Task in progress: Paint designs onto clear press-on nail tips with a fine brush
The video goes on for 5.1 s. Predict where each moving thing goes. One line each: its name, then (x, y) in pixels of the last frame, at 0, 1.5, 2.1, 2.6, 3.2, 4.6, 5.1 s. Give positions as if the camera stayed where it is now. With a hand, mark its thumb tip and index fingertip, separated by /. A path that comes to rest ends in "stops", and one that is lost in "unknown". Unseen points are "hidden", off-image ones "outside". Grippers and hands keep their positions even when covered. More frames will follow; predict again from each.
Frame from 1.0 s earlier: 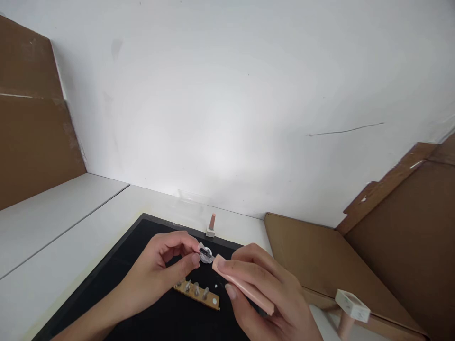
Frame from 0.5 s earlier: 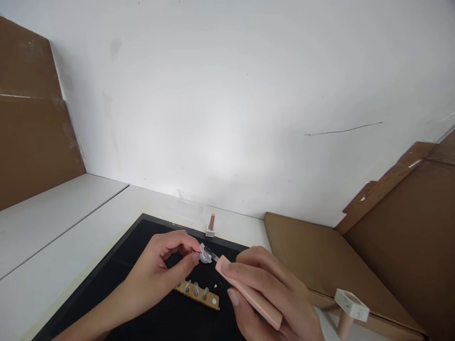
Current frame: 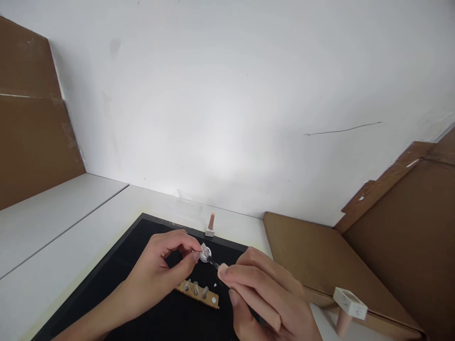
pink-handled nail polish brush: (246, 295) (244, 285) (242, 292) (250, 279) (240, 273) (243, 287) (243, 298)
clear nail tip on small metal holder: (201, 252) (202, 256) (200, 254) (196, 262) (199, 266) (204, 264) (203, 256)
left hand: (196, 250)/(202, 259) (196, 253)/(203, 261) (195, 252)/(202, 261) (192, 256)/(198, 265) (195, 261)/(201, 268) (196, 259)/(206, 265) (195, 252)/(204, 256)
right hand: (242, 282)/(220, 281) (238, 278)/(219, 270) (238, 277)/(217, 282) (244, 259)/(231, 264) (228, 250)/(222, 267) (231, 276)/(223, 273) (232, 283)/(220, 285)

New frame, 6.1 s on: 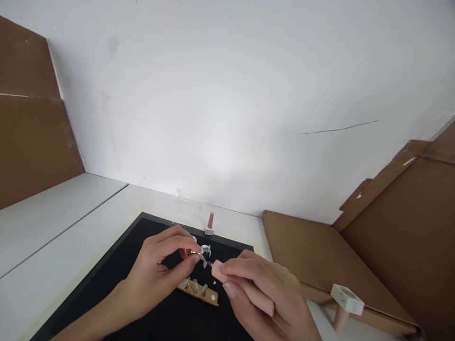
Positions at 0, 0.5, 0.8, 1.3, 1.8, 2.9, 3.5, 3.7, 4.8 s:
pink-handled nail polish brush: (240, 285) (245, 282) (250, 275) (242, 295) (246, 274) (242, 294) (246, 273) (245, 288) (243, 286)
clear nail tip on small metal holder: (200, 255) (202, 262) (200, 264) (202, 253) (199, 260) (202, 253) (200, 261) stops
left hand: (195, 251)/(203, 254) (193, 255)/(203, 259) (192, 258)/(203, 263) (194, 249)/(203, 254) (191, 254)/(201, 261) (194, 249)/(203, 254) (192, 255)/(202, 262) (193, 253)/(203, 257) (193, 253)/(204, 259)
right hand: (231, 276)/(218, 276) (233, 268)/(223, 272) (239, 264)/(228, 263) (232, 284)/(220, 288) (237, 266)/(227, 266) (231, 279)/(220, 286) (240, 265)/(229, 265) (237, 276)/(230, 283) (232, 273)/(221, 275)

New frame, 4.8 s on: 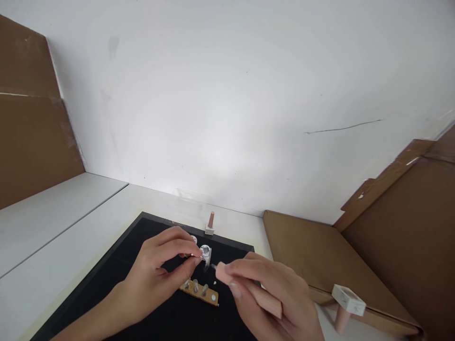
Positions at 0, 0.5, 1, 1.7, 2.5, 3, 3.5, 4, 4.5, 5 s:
pink-handled nail polish brush: (245, 287) (246, 283) (249, 279) (250, 279) (248, 290) (255, 287) (242, 284) (244, 289) (246, 286) (244, 290)
left hand: (193, 252)/(204, 258) (193, 253)/(203, 260) (194, 257)/(206, 265) (194, 257)/(206, 264) (195, 254)/(208, 263) (192, 254)/(202, 259) (196, 255)/(203, 259) (199, 254)/(203, 256) (202, 256)/(205, 261) (201, 251)/(203, 255)
right hand: (233, 273)/(222, 275) (234, 268)/(222, 267) (238, 268)/(226, 267) (239, 270)/(228, 268) (238, 279)/(227, 280) (245, 276)/(234, 268) (234, 280)/(217, 269) (240, 279)/(218, 278) (240, 277)/(224, 273) (239, 281)/(221, 279)

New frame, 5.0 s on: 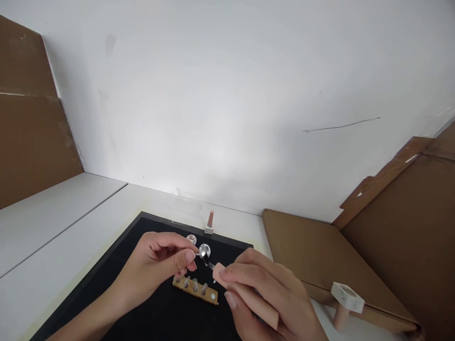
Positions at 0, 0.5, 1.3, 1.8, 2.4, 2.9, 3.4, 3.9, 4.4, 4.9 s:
pink-handled nail polish brush: (242, 293) (249, 297) (244, 295) (240, 286) (245, 295) (240, 289) (245, 292) (239, 290) (245, 280) (237, 288)
left hand: (197, 250)/(200, 255) (194, 247)/(197, 250) (195, 245)/(198, 251) (200, 248)/(203, 249) (196, 245)/(200, 245) (196, 247)/(201, 248) (194, 246)/(200, 245) (196, 250)/(204, 248) (192, 249)/(199, 246) (197, 250)/(202, 248)
right hand: (237, 282)/(217, 281) (242, 284)/(224, 287) (237, 279)/(219, 283) (235, 277)/(215, 275) (238, 279)/(217, 280) (235, 274)/(211, 272) (238, 280)/(216, 279) (236, 273)/(213, 275) (240, 270)/(219, 267) (238, 278)/(211, 281)

